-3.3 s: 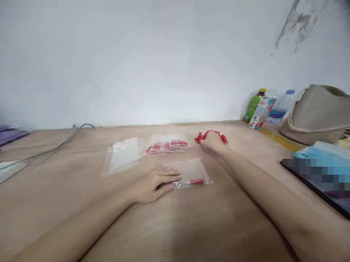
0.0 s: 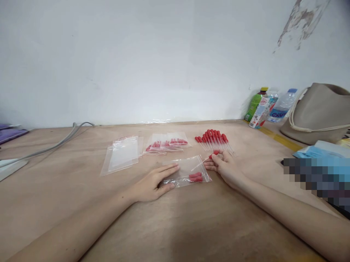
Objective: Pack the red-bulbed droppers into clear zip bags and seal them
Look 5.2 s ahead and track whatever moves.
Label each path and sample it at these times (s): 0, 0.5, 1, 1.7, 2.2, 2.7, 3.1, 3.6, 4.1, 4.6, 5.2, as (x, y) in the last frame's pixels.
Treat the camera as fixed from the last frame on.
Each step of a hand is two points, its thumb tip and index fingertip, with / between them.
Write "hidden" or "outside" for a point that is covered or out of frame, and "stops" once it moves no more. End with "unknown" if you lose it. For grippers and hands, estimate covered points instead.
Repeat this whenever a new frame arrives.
red-bulbed dropper: (209, 157) (193, 170) (187, 173) stops
red-bulbed dropper: (200, 142) (200, 142) (200, 142) (202, 137) (212, 152) (191, 169) (186, 169) stops
red-bulbed dropper: hidden hidden hidden hidden (203, 142) (203, 142) (203, 142) (202, 143) (209, 137) (209, 151) (197, 159)
right hand: (209, 154)/(213, 152) (200, 171)/(199, 170) (205, 150)/(206, 151) (201, 137)/(202, 139) (210, 149)/(216, 146) (197, 168)/(198, 165) (199, 162)/(200, 165) (201, 142)/(203, 143) (208, 139)/(210, 136) (207, 150)/(215, 146) (201, 158)/(202, 155)

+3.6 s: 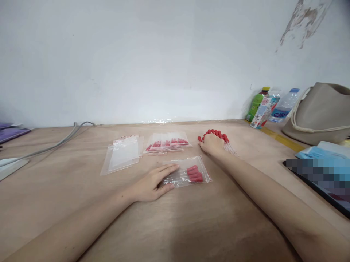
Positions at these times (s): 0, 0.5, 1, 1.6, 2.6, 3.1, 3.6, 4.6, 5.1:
clear zip bag: (187, 172) (187, 172) (187, 172) (187, 172) (186, 171) (187, 171) (187, 171) (184, 141) (187, 140)
red-bulbed dropper: (202, 143) (210, 137) (210, 152) (197, 159) (198, 163) (188, 164) (185, 165) hidden hidden
right hand: (201, 142)/(203, 143) (208, 139)/(210, 136) (207, 151)/(215, 146) (201, 159)/(202, 156) (201, 166)/(201, 162) (193, 163)/(195, 162) (195, 160)/(196, 160) (189, 140)/(192, 145) (209, 139)/(212, 142)

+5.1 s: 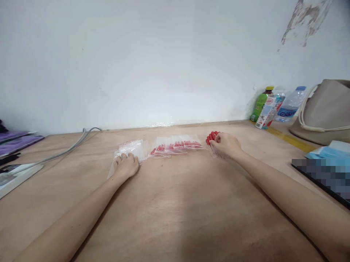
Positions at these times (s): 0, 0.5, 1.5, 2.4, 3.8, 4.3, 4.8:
clear zip bag: (127, 156) (137, 156) (186, 178) (186, 178) (185, 175) (188, 176) (190, 177)
red-bulbed dropper: hidden hidden (212, 152) (201, 177) (197, 175) (193, 179) (191, 185)
left hand: (135, 156)/(131, 158) (149, 153)/(154, 145) (177, 192)/(186, 177) (178, 191)/(185, 171) (178, 192)/(186, 175) (178, 193)/(186, 176) (177, 194)/(186, 178)
right hand: (213, 141)/(216, 144) (212, 142)/(214, 144) (209, 152)/(216, 141) (207, 181)/(206, 177) (207, 179)/(205, 174) (203, 169)/(203, 172) (204, 172)/(209, 175)

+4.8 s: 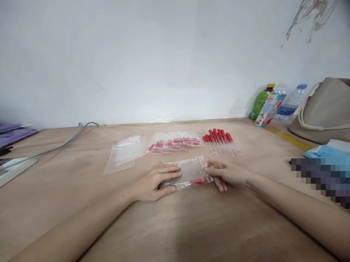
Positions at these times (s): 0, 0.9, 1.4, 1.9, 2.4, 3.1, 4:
red-bulbed dropper: hidden hidden hidden (207, 137) (219, 153) (195, 171) (190, 173)
right hand: (202, 169)/(207, 172) (211, 138)/(212, 139) (209, 138)/(211, 142) (205, 136)/(208, 139) (212, 152)/(223, 141) (203, 175)/(203, 173) (199, 175)/(201, 176)

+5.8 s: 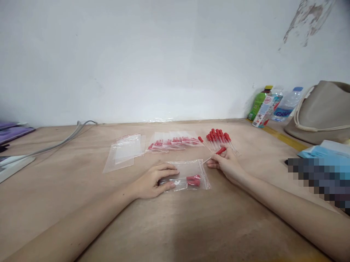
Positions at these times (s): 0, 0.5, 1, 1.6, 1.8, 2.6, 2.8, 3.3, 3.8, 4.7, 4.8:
red-bulbed dropper: (215, 154) (203, 169) (190, 172) (185, 174) stops
red-bulbed dropper: (204, 143) (204, 143) (204, 143) (204, 143) (204, 143) (212, 143) (216, 151) (203, 160) (191, 166) (185, 168) (185, 168)
right hand: (210, 155)/(218, 144) (207, 173)/(205, 170) (198, 172)/(201, 171) (197, 175)/(194, 176) (201, 166)/(199, 168) (209, 142)/(213, 127) (211, 150)/(221, 140) (208, 155)/(210, 154) (197, 165)/(197, 165) (217, 134)/(218, 133) (215, 130)/(217, 127)

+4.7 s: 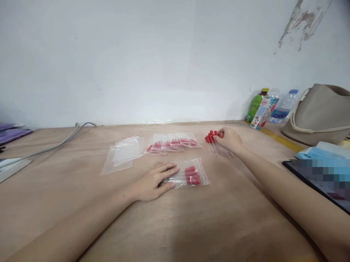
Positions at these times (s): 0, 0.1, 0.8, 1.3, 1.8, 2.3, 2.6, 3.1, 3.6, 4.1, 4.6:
clear zip bag: (186, 173) (187, 173) (186, 173) (186, 173) (186, 172) (185, 172) (186, 172) (186, 172) (193, 164) (192, 140) (190, 140)
red-bulbed dropper: (221, 137) (221, 134) (217, 142) (200, 161) (189, 165) (186, 165) (184, 165) (184, 165) hidden hidden hidden
right hand: (216, 136)/(217, 135) (214, 132)/(216, 128) (222, 130)/(225, 132) (207, 158)/(210, 157) (196, 164)/(196, 162) (195, 165)/(196, 161) (196, 165)/(191, 166) (199, 157)/(199, 159) (201, 154)/(197, 154) (203, 136)/(204, 134) (195, 146)/(196, 148)

